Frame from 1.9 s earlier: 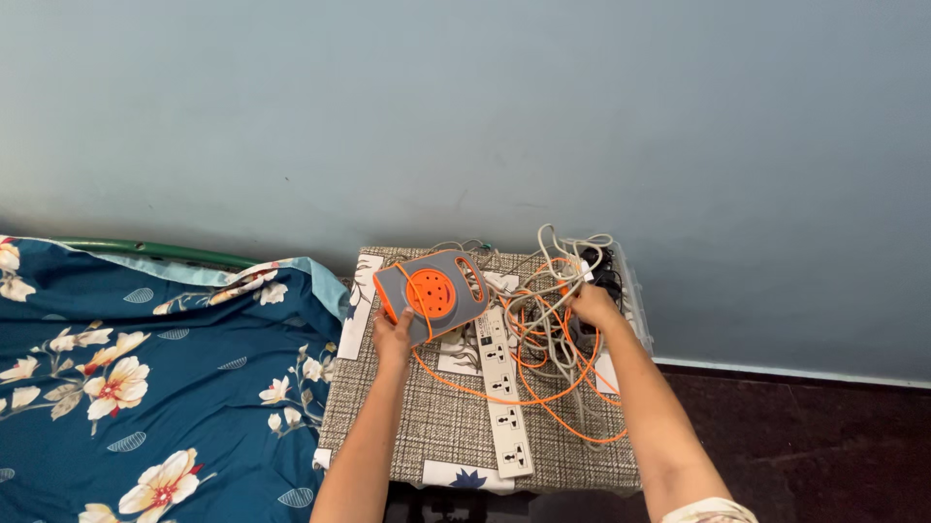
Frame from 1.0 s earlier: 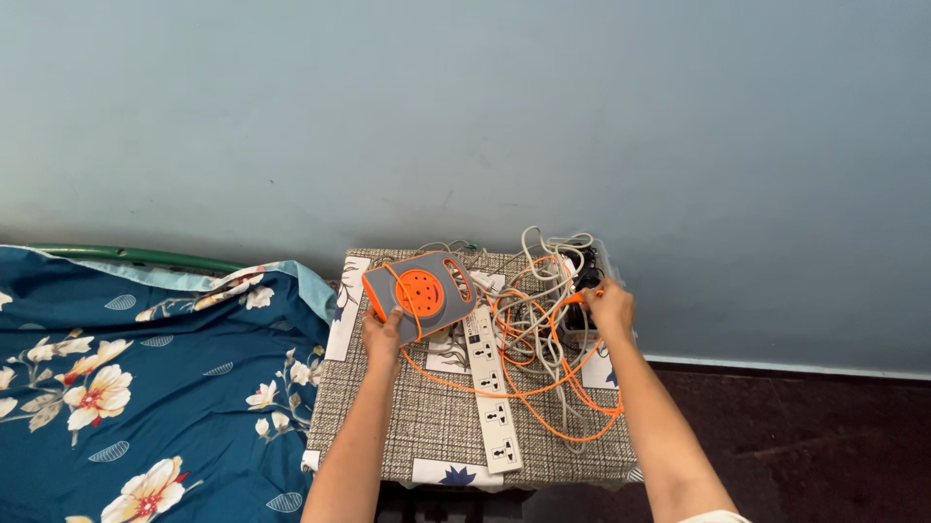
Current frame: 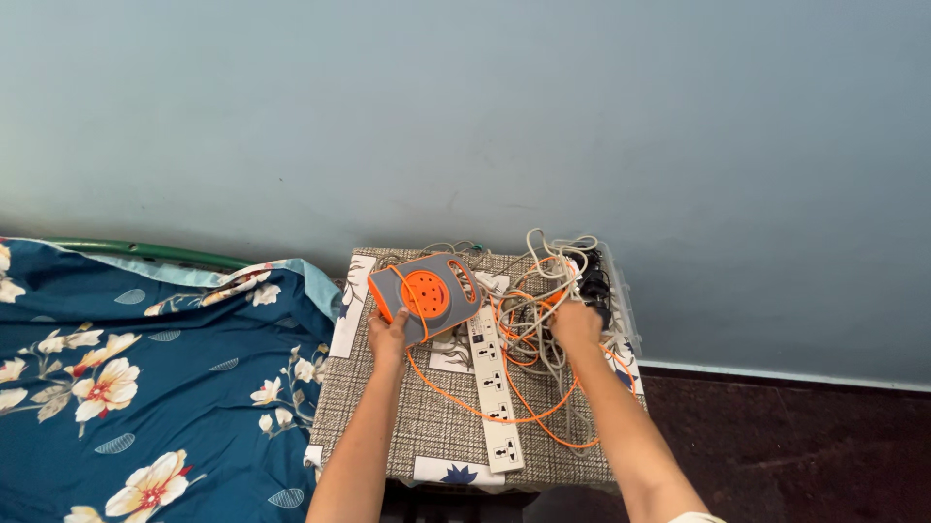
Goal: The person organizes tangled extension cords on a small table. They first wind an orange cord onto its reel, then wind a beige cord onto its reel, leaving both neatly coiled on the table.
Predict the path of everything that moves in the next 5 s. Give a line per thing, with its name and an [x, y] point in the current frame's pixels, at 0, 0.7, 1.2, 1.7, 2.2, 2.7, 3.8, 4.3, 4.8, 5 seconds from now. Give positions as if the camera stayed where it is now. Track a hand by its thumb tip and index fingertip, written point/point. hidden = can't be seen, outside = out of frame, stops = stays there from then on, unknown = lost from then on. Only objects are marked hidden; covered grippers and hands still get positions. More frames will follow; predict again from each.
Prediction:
grey and orange extension reel: [426, 295] [414, 290] [390, 297] [390, 298] [386, 287] [379, 272] [379, 262] [395, 216] [411, 230] [443, 251]
orange cord: [535, 353] [561, 292] [570, 238] [584, 274] [576, 308] [568, 187] [550, 325] [511, 388] [509, 362] [515, 356]
left hand: [404, 309]/[386, 305] [393, 304]/[374, 299] [376, 313]/[353, 312] [377, 313]/[356, 311] [369, 301]/[351, 299] [360, 289]/[344, 285] [355, 277]/[348, 269] [361, 240]/[354, 230] [381, 246]/[363, 228] [403, 262]/[390, 237]
right hand: [554, 322]/[560, 315] [566, 196]/[570, 197] [608, 132]/[606, 137] [619, 150]/[617, 150] [604, 217]/[599, 240] [660, 10]/[661, 28] [613, 248]/[616, 236] [455, 278]/[460, 263] [464, 299]/[473, 301] [496, 252]/[503, 247]

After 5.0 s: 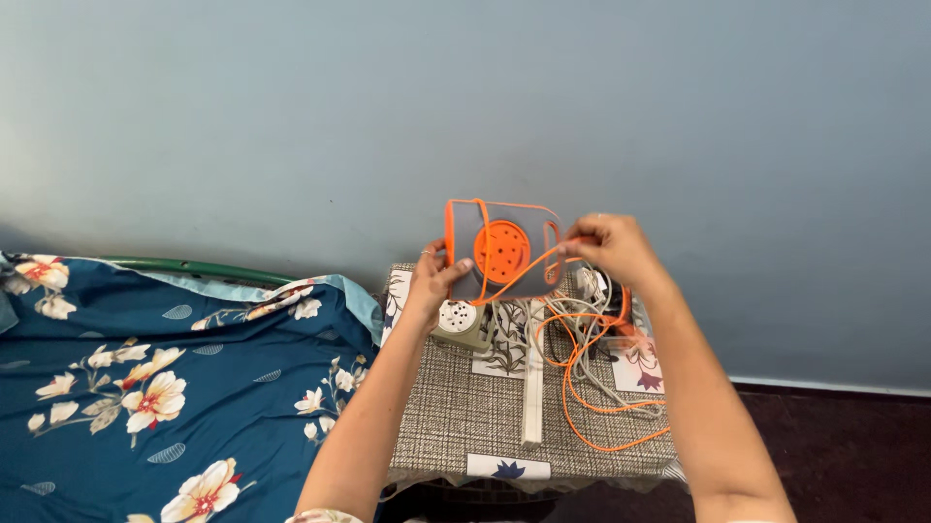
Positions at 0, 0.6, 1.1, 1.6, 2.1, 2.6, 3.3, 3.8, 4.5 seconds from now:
grey and orange extension reel: [502, 251] [552, 293] [565, 300] [556, 244] [526, 226] [527, 236] [499, 241] [507, 261] [519, 290]
orange cord: [577, 346] [592, 366] [591, 383] [592, 362] [609, 362] [614, 372] [592, 373] [589, 364] [585, 360]
left hand: [468, 262]/[449, 240] [505, 285]/[497, 262] [505, 282]/[512, 271] [494, 256]/[505, 254] [476, 251]/[484, 249] [484, 261]/[475, 256] [464, 257]/[445, 250] [481, 266]/[459, 250] [457, 267]/[471, 274]
right hand: [560, 249]/[564, 245] [539, 214]/[548, 206] [579, 225]/[572, 236] [543, 280]/[540, 271] [541, 303]/[538, 293] [542, 301]/[546, 289] [516, 314]/[521, 302] [522, 273]/[531, 259] [506, 228]/[514, 222]

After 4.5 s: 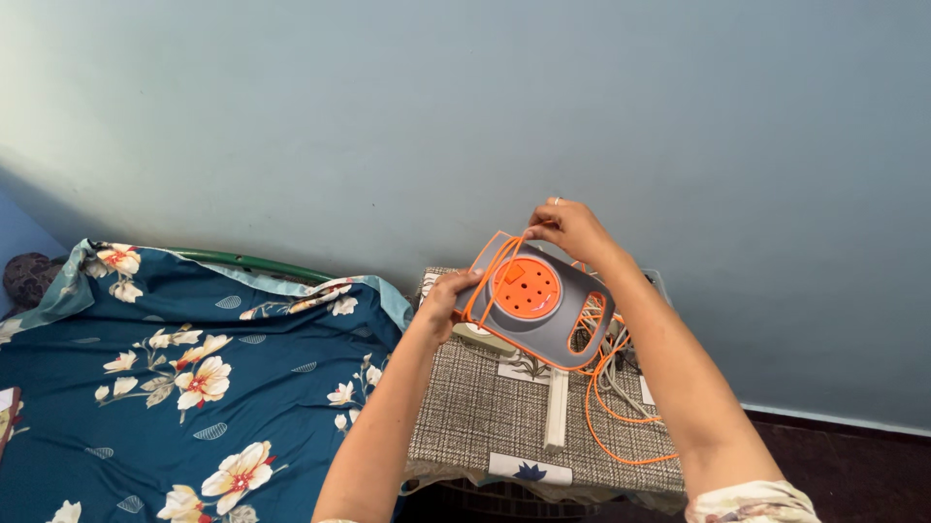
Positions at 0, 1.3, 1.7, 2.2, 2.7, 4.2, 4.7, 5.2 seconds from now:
grey and orange extension reel: [535, 296] [496, 235] [498, 244] [510, 254] [524, 272] [554, 262] [549, 248] [552, 256]
orange cord: [598, 370] [598, 327] [594, 369] [595, 361] [598, 361] [590, 376] [600, 337] [611, 330]
left hand: [476, 270]/[490, 278] [441, 245]/[454, 241] [444, 247]/[451, 249] [467, 251]/[466, 249] [479, 254]/[477, 253] [488, 252]/[502, 254] [486, 250]/[499, 247] [493, 268]/[507, 261]
right hand: [525, 235]/[534, 229] [494, 297]/[505, 300] [494, 306]/[497, 298] [511, 292]/[521, 278] [510, 284]/[523, 267] [533, 266]/[528, 270] [538, 295]/[529, 295] [543, 310]/[541, 308]

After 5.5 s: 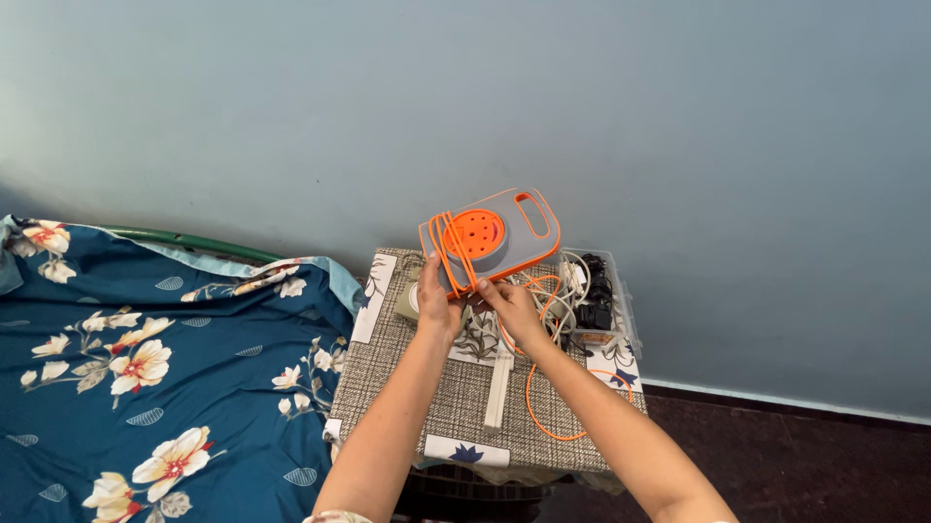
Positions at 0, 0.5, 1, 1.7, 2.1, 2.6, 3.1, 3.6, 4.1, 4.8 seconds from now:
grey and orange extension reel: [489, 238] [491, 239] [461, 238] [329, 173] [382, 214] [450, 253] [477, 294] [445, 274] [445, 275] [488, 301]
orange cord: [544, 317] [543, 316] [540, 352] [546, 304] [575, 243] [541, 242] [541, 252] [508, 319] [493, 331] [524, 361]
left hand: [429, 253]/[444, 247] [440, 250]/[436, 252] [417, 248]/[407, 250] [279, 209]/[281, 208] [340, 228]/[326, 228] [409, 250]/[396, 243] [423, 281]/[430, 287] [392, 268]/[404, 273] [399, 268]/[408, 271] [435, 281]/[439, 278]
right hand: [481, 282]/[474, 300] [475, 288]/[475, 304] [492, 305]/[495, 301] [572, 248]/[574, 251] [603, 97]/[596, 93] [559, 99]/[553, 94] [557, 205]/[538, 176] [484, 307]/[477, 289] [462, 318]/[462, 303] [469, 275]/[474, 262]

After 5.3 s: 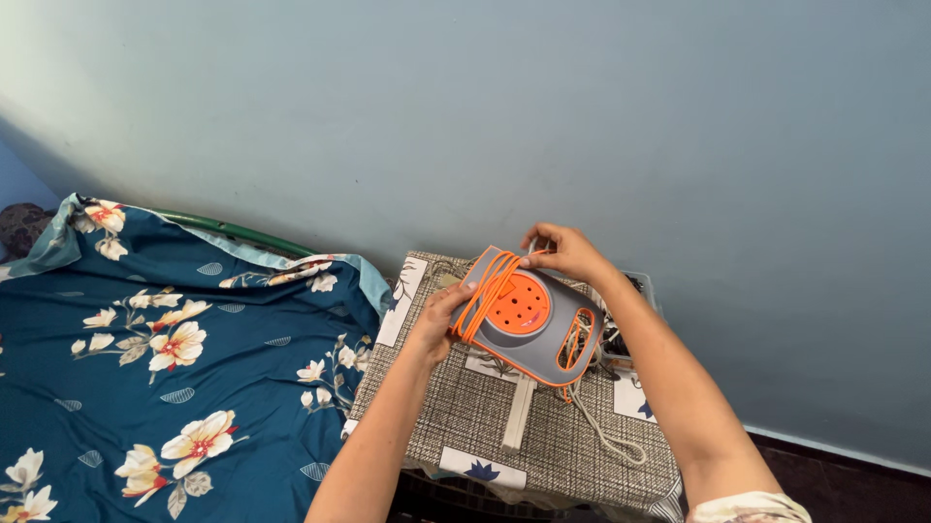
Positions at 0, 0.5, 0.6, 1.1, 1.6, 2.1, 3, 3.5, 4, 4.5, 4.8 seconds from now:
grey and orange extension reel: [525, 312] [525, 319] [524, 322] [514, 325] [517, 317] [532, 267] [492, 239] [490, 260] [499, 282] [508, 294] [506, 301]
orange cord: [492, 292] [487, 295] [484, 296] [475, 290] [470, 286] [531, 353] [552, 343] [526, 341] [531, 365] [473, 272] [471, 275]
left hand: [470, 284]/[484, 286] [468, 284]/[481, 293] [467, 283]/[482, 293] [451, 280]/[472, 291] [453, 278]/[473, 282] [461, 254]/[480, 257] [437, 239]/[440, 244] [448, 249]/[445, 243] [457, 259]/[455, 254] [459, 260]/[469, 263] [455, 262]/[469, 271]
right hand: [523, 265]/[524, 249] [518, 264]/[510, 256] [516, 263]/[511, 257] [525, 256]/[508, 250] [523, 243]/[502, 248] [524, 265]/[516, 268] [473, 315]/[480, 314] [478, 296]/[490, 286] [467, 272]/[482, 256] [492, 254]/[510, 243] [505, 242]/[519, 239]

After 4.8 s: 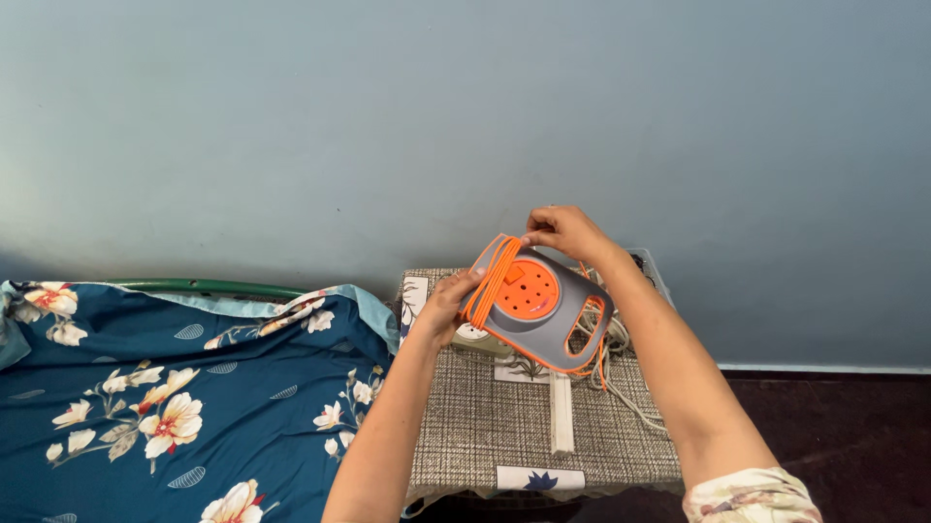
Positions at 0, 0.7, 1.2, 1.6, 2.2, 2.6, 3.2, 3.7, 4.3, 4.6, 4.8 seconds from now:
grey and orange extension reel: [535, 299] [528, 258] [551, 248] [574, 239] [567, 183] [476, 157] [468, 179] [419, 183] [412, 193] stops
orange cord: [493, 280] [564, 351] [566, 339] [566, 334] [566, 309] [589, 259] [613, 236] [631, 257] [605, 289] [591, 289] [582, 296]
left hand: [478, 271]/[490, 277] [461, 248]/[476, 250] [487, 248]/[503, 246] [509, 241]/[529, 241] [487, 197]/[507, 194] [406, 196]/[419, 176] [402, 216]/[412, 201] [359, 230]/[367, 211] [356, 241]/[361, 220] stops
right hand: [522, 242]/[533, 236] [526, 255]/[524, 251] [536, 263]/[543, 241] [551, 269]/[556, 247] [594, 298]/[596, 282] [652, 237]/[647, 235] [751, 181]/[743, 193] [814, 96]/[740, 138] [716, 210]/[711, 205] [695, 235]/[706, 230] [688, 256]/[694, 243]

